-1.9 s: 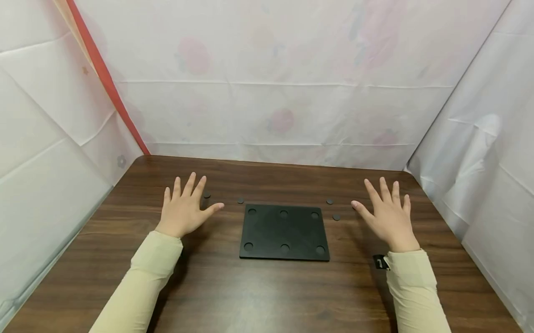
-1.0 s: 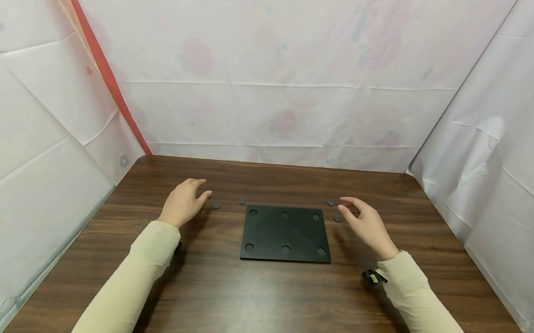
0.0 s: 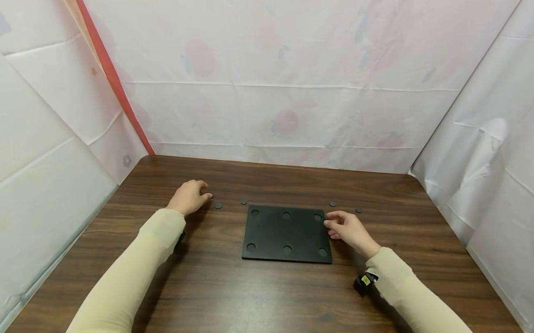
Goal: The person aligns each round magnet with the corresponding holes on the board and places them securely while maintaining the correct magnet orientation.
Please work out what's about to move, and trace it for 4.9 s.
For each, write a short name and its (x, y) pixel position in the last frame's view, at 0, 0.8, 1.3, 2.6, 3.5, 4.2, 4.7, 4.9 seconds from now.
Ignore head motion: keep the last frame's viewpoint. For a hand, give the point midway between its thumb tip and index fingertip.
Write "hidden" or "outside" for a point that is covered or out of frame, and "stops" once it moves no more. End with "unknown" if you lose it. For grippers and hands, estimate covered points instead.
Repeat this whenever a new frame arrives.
small round dark magnet: (211, 197) (212, 196) (211, 196) (210, 197) (216, 193) (234, 199) (244, 206) (247, 208)
left hand: (201, 191) (201, 196) (202, 195) (200, 196) (208, 193) (225, 201) (236, 208) (239, 210)

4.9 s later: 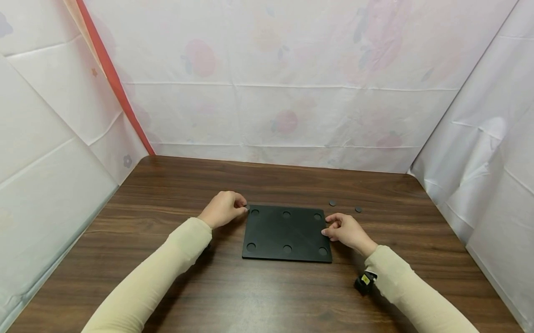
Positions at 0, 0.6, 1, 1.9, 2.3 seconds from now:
left hand: (239, 210) (245, 212) stops

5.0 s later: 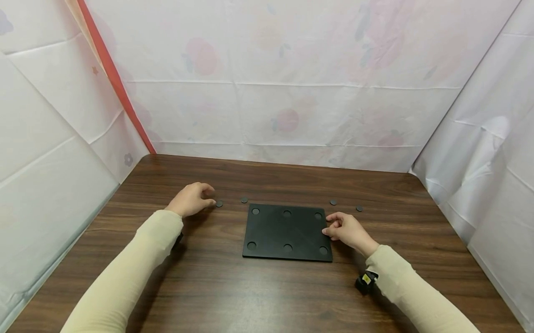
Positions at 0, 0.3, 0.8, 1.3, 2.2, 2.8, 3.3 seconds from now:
left hand: (206, 197) (210, 201) (211, 204) (211, 205) (210, 205) (214, 207) (218, 209)

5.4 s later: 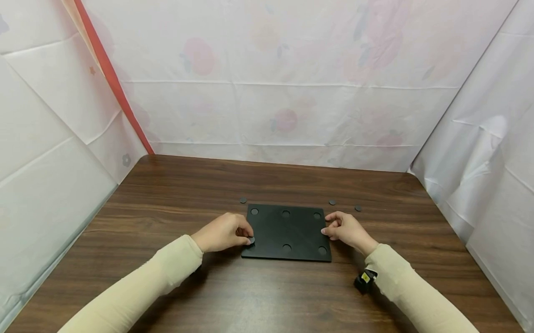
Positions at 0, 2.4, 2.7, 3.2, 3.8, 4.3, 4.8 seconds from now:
left hand: (244, 243) (244, 249) (245, 249) (247, 239) (242, 214) (232, 196) (232, 195)

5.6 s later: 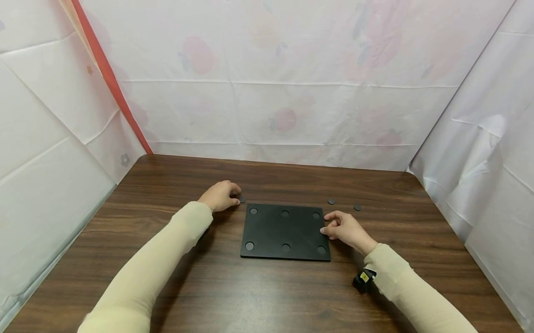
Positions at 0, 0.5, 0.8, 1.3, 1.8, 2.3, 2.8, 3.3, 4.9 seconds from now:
small round dark magnet: (242, 200) (242, 200) (243, 200) (243, 200) (242, 200) (242, 200) (245, 194) (257, 197) (288, 209)
left hand: (232, 198) (232, 199) (233, 200) (235, 200) (234, 201) (233, 200) (236, 195) (249, 199) (281, 209)

